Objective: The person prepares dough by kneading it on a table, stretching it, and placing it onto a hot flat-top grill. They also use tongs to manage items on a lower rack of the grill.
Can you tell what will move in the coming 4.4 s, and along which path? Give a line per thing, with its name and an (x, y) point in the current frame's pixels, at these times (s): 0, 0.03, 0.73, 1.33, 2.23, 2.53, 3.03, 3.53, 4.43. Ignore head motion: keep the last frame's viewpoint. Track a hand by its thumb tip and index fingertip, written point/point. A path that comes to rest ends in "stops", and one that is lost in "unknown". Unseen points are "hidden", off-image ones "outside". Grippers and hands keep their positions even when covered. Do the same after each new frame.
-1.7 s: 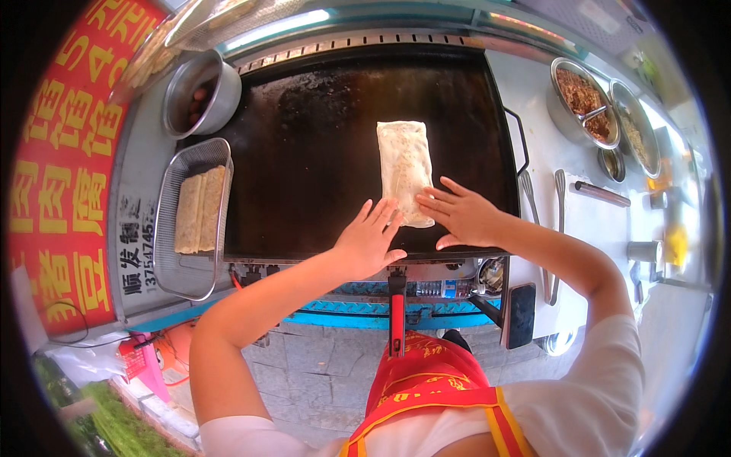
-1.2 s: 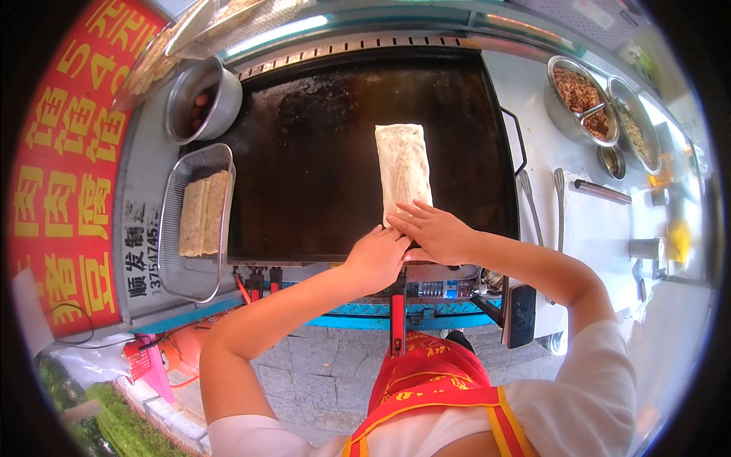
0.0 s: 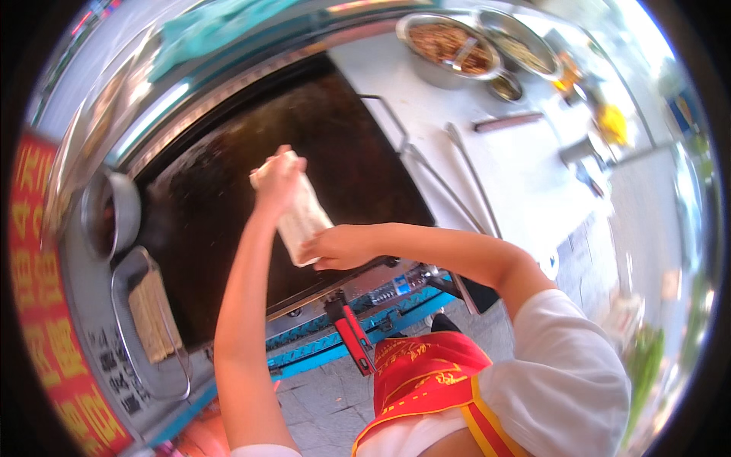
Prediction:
metal tongs: (466, 192) (466, 192) (466, 192) (513, 195) (484, 389) (463, 384) (393, 337) (421, 350) (377, 280)
oven drawer rack with red handle: (347, 331) (347, 331) (347, 331) (342, 321) (388, 401) (385, 395) (380, 380) (381, 376) (376, 362)
left hand: (301, 164)/(286, 152) (295, 157)/(281, 147) (338, 352)/(320, 345) (340, 339)/(336, 330) (430, 436)/(420, 427) (429, 437)/(419, 429) (427, 440)/(418, 431) (430, 436)/(421, 427) (432, 438)/(426, 432)
right hand: (319, 271)/(302, 262) (318, 272)/(301, 263) (496, 249)/(500, 228) (520, 226)/(524, 201) (501, 377)/(491, 375) (480, 373)/(470, 370) (399, 334)/(392, 333) (433, 343)/(422, 339) (407, 243)/(370, 243)

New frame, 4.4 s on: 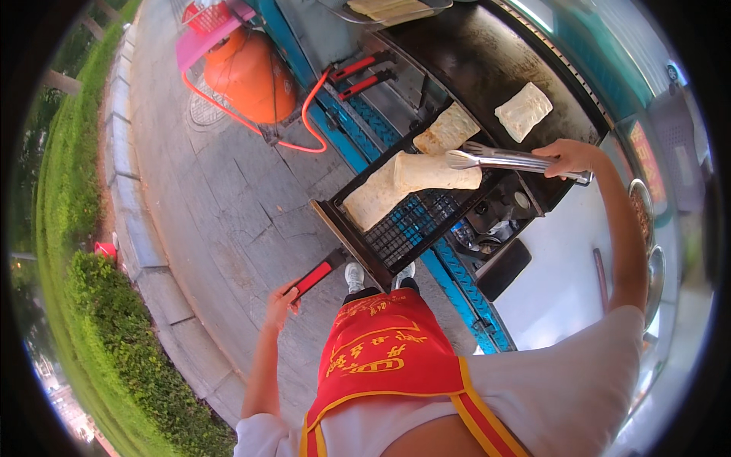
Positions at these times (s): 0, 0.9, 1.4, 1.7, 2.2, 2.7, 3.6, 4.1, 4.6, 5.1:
metal tongs: (516, 163) (499, 165) (499, 174) (431, 228) (426, 201) (447, 157) (454, 137) (430, 141) (438, 161) (457, 197)
oven drawer rack with red handle: (400, 200) (407, 202) (409, 196) (413, 198) (411, 191) (414, 193) (403, 196) (404, 192) (409, 195) (411, 196)
pale baked flatbread: (436, 173) (465, 187) (473, 173) stops
browned baked flatbread: (447, 130) (447, 130) (447, 130) (447, 130) (447, 130) (446, 127) (460, 132) (430, 126) (445, 138) (445, 138)
left hand: (295, 288)/(300, 281) (308, 285)/(313, 275) (308, 285)/(314, 282) (320, 289)/(324, 284) (318, 292)/(324, 287) (316, 296)/(321, 289) (325, 301)/(329, 294) (322, 298)/(326, 292) stops
right hand: (549, 179)/(532, 159) (509, 158)/(507, 154) (528, 199)/(532, 165) (427, 247)/(429, 241) (416, 219)/(415, 218) (442, 171)/(442, 167) (438, 160)/(450, 150) (403, 176)/(420, 168) (412, 180)/(448, 189) (428, 211)/(463, 220)

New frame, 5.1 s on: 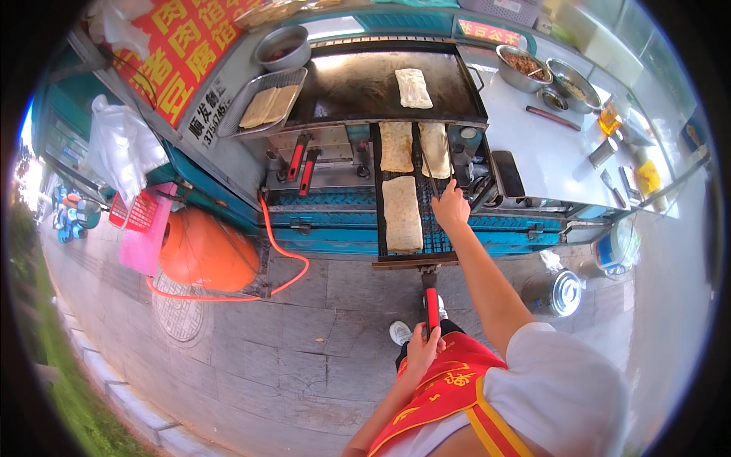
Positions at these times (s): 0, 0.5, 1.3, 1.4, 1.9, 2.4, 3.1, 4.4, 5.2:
raw white stuffed flatbread: (413, 88) (413, 88) (413, 88) (413, 88) (413, 88) (413, 88) (413, 91) (430, 61) (430, 61)
metal tongs: (439, 171) (430, 167) (543, 158) (536, 150) (525, 135) (525, 120) stops
oven drawer rack with red handle: (417, 200) (414, 201) (411, 149) (412, 141) (403, 148) (406, 159) stops
long pale flatbread: (402, 214) (402, 214) (392, 145) (393, 136) hidden hidden hidden hidden hidden
left hand: (438, 328)/(434, 325) (437, 328)/(435, 325) (403, 233)/(406, 238) (403, 209)/(407, 216) (402, 177)/(403, 184) (421, 100)/(404, 89) (427, 92)/(412, 81) (481, 216)/(474, 216) (491, 192)/(489, 192)
right hand: (434, 199)/(456, 180) (430, 192)/(453, 175) (541, 194)/(554, 177) (539, 185)/(550, 168) (532, 167)/(544, 150) (547, 171)/(558, 157) (558, 184)/(565, 174) (539, 216)/(542, 203) (560, 239)/(555, 231)

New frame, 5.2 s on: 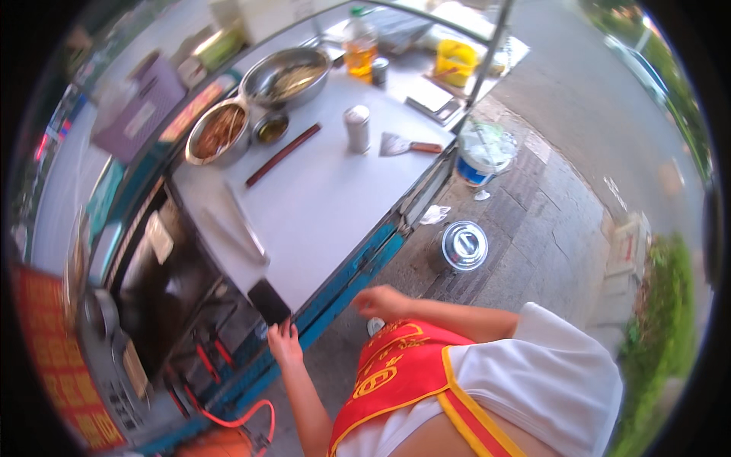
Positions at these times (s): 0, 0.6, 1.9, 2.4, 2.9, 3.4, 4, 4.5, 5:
smartphone: (270, 303) (484, 150) hidden hidden hidden hidden hidden hidden hidden
round steel pot lid: (465, 244) (465, 244) (465, 244) (465, 244) (466, 243) (449, 153) hidden hidden hidden
left hand: (273, 325)/(274, 320) (414, 226)/(401, 210) (420, 102)/(403, 90) (423, 302)/(422, 297) (463, 344)/(460, 341) (473, 308)/(472, 305) (467, 313)/(462, 310) (485, 268)/(481, 268) (465, 266)/(456, 267)
right hand: (362, 314)/(354, 304) (485, 164)/(487, 170) (522, 211)/(522, 211) (501, 267)/(502, 267) (468, 254)/(472, 253) (455, 142)/(443, 130) (459, 145)/(452, 141) (496, 228)/(490, 226) (436, 250)/(438, 240)

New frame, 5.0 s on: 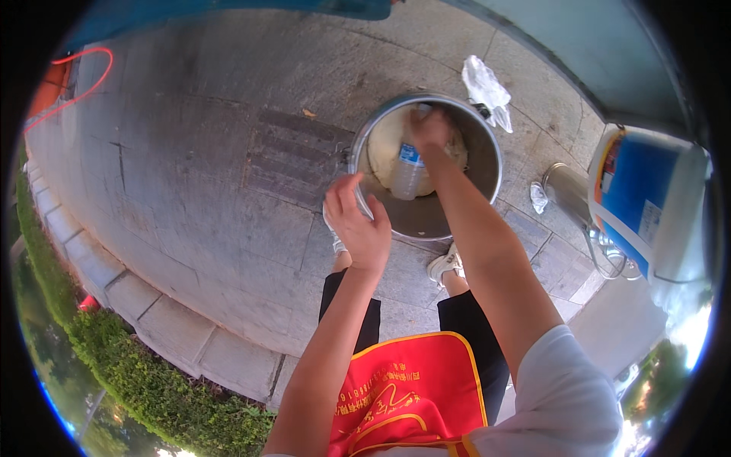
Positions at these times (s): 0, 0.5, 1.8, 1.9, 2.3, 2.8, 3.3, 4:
stainless steel pot: (426, 167) (421, 165) (403, 146) (405, 147) (406, 140) (404, 150) (398, 147) (412, 162)
large lump of dough: (411, 152) (403, 154) (426, 161) (432, 159) (446, 155) (439, 150) (441, 149) (439, 161)
left hand: (373, 193)/(359, 170) (371, 161)/(352, 138) (372, 161)/(358, 147) (372, 161)/(358, 147) (374, 167)/(361, 150) (375, 160)/(359, 146) (377, 158)/(362, 142) (374, 153)/(361, 138)
right hand: (409, 113)/(433, 114) (423, 110)/(440, 115) (423, 166)/(434, 135) (426, 173)/(436, 141) (411, 162)/(420, 149) (421, 165)/(425, 162) (407, 165)/(410, 143) (442, 197)/(440, 187)

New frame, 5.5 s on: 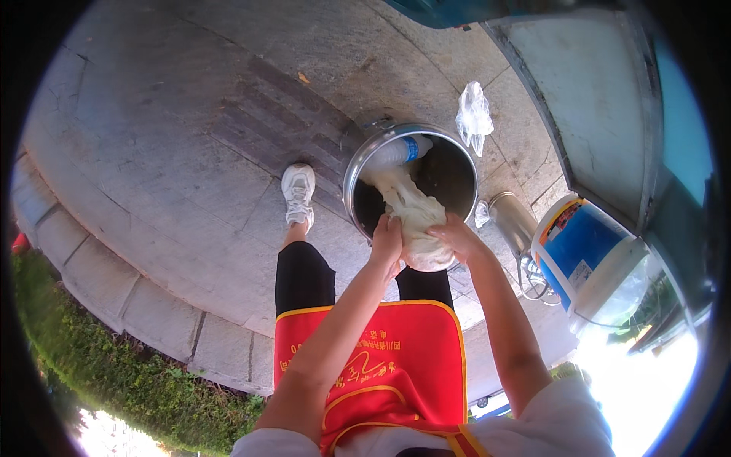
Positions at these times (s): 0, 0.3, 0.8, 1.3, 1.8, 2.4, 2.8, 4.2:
stainless steel pot: (411, 183) (411, 183) (411, 183) (411, 183) (411, 183) (409, 189) (404, 186) (390, 188)
plastic water bottle with blue label: (400, 151) (400, 151) (400, 151) (400, 151) (400, 151) (408, 159) (411, 171) (388, 216)
large lump of dough: (418, 223) (441, 237) (431, 280) (509, 440) hidden hidden hidden hidden
left hand: (396, 218)/(401, 211) (400, 182)/(392, 186) (409, 204)/(417, 199) (493, 440)/(502, 432) unknown
right hand: (424, 229)/(419, 216) (461, 242)/(448, 223) (462, 323)/(442, 287) (514, 453)/(518, 410) unknown

